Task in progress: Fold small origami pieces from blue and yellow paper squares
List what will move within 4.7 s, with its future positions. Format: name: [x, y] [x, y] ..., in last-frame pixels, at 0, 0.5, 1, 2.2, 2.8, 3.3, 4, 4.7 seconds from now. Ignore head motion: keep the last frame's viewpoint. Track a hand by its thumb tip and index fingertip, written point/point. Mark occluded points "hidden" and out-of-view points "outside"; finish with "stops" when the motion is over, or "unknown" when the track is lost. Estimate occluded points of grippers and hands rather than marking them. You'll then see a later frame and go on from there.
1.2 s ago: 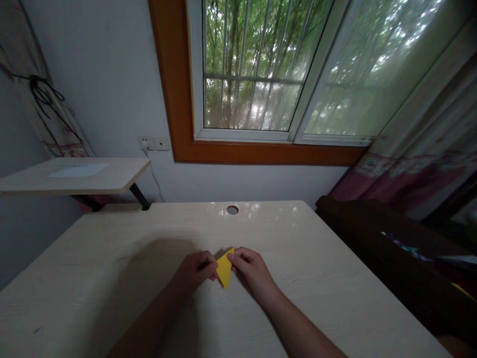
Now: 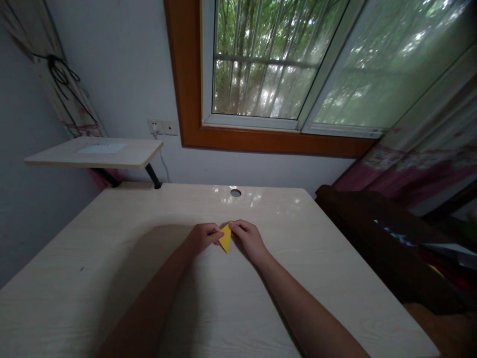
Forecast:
yellow origami paper: [225, 238] [225, 228] [226, 230] [229, 232] [229, 233] [226, 225] [224, 233] [216, 222]
left hand: [223, 233]/[222, 238] [223, 224]/[222, 228] [224, 227]/[223, 232] [225, 229]/[224, 235] [225, 230]/[224, 235] [222, 224]/[223, 229] [223, 223]/[223, 225] [212, 213]/[212, 215]
right hand: [231, 225]/[228, 228] [229, 217]/[226, 224] [231, 221]/[227, 224] [235, 216]/[233, 218] [235, 217]/[232, 219] [229, 222]/[227, 224] stops

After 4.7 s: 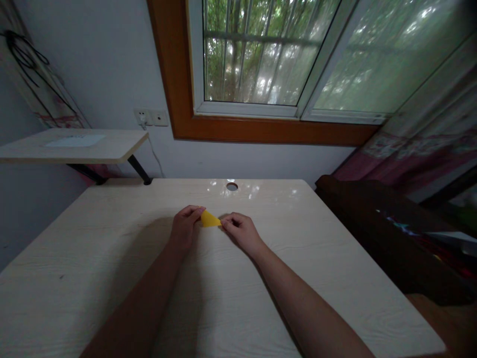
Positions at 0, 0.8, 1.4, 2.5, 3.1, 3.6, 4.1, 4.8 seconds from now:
yellow origami paper: [209, 219] [214, 220] [218, 217] [221, 207] [214, 207] [215, 212] stops
left hand: [204, 209]/[205, 211] [208, 211]/[210, 213] [206, 210]/[208, 212] [218, 220]/[218, 219] [207, 210]/[209, 213] [206, 209]/[208, 214] [208, 210]/[210, 217] [211, 211]/[211, 213]
right hand: [223, 222]/[221, 224] [223, 220]/[221, 222] [230, 213]/[227, 217] [239, 206]/[234, 210] [225, 219]/[222, 223] [225, 217]/[221, 214] [226, 217]/[229, 203] [219, 224]/[220, 206]

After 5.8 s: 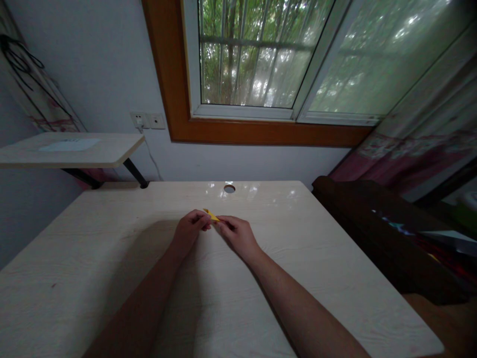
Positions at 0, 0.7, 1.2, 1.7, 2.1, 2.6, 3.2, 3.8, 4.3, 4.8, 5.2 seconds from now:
left hand: [209, 216]/[209, 220] [209, 215]/[206, 206] [209, 216]/[211, 209] [209, 216]/[211, 212] [208, 215]/[208, 218] [209, 217]/[210, 221] [206, 215]/[206, 219] [207, 216]/[207, 220] [205, 214]/[204, 220] [203, 213]/[205, 217] [199, 211]/[207, 218]
right hand: [218, 224]/[214, 219] [228, 214]/[227, 207] [227, 216]/[223, 208] [228, 216]/[222, 207] [226, 217]/[222, 216] [227, 216]/[226, 220] [228, 214]/[228, 214] [232, 213]/[229, 216] [242, 207]/[239, 209] [232, 216]/[231, 200] [231, 214]/[227, 214]

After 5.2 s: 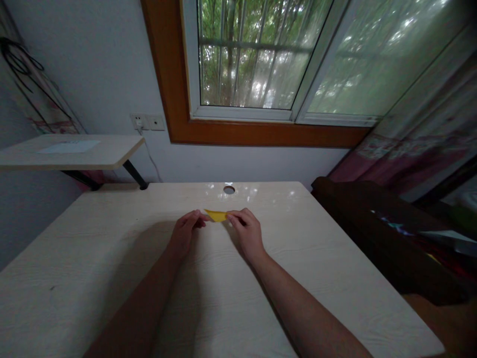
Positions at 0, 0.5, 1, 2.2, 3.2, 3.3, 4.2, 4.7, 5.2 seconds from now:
left hand: [199, 212]/[207, 219] [213, 225]/[209, 205] [213, 224]/[215, 221] [211, 220]/[206, 211] [209, 217]/[209, 220] [210, 217]/[208, 219] [212, 220]/[214, 213] stops
right hand: [230, 216]/[227, 215] [231, 216]/[228, 221] [228, 219]/[227, 226] [220, 225]/[222, 222] [222, 220]/[220, 224] [222, 221]/[219, 224] [225, 219]/[221, 213] stops

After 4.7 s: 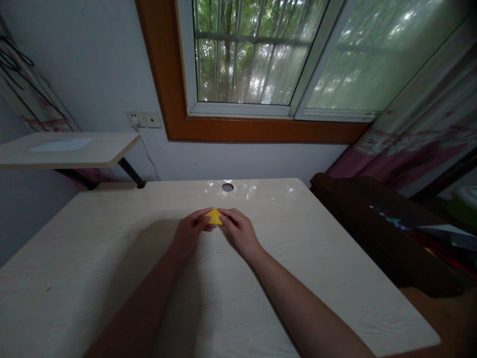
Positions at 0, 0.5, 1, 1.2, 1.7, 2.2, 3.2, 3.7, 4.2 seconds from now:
yellow origami paper: [215, 218] [215, 215] [215, 216] [214, 218] [213, 220] [217, 224] stops
left hand: [210, 217]/[212, 209] [211, 217]/[212, 207] [211, 219]/[213, 209] [208, 215]/[212, 210] [209, 215]/[212, 215] [211, 219]/[213, 218] [213, 221]/[215, 220] [213, 220]/[216, 220] [213, 221]/[213, 223]

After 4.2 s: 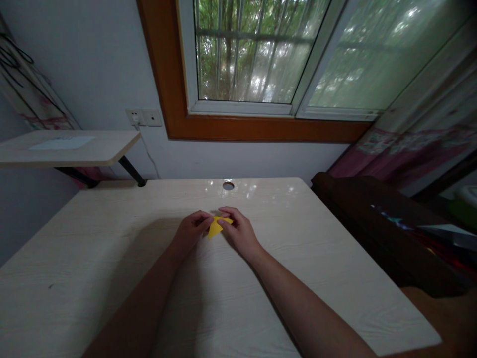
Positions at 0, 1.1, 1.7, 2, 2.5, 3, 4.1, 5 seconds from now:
right hand: [220, 221]/[219, 210] [223, 216]/[222, 216] [226, 215]/[222, 216] [235, 207]/[231, 208] [225, 215]/[224, 217] [223, 217]/[222, 214] [222, 219]/[222, 213] [221, 220]/[222, 212]

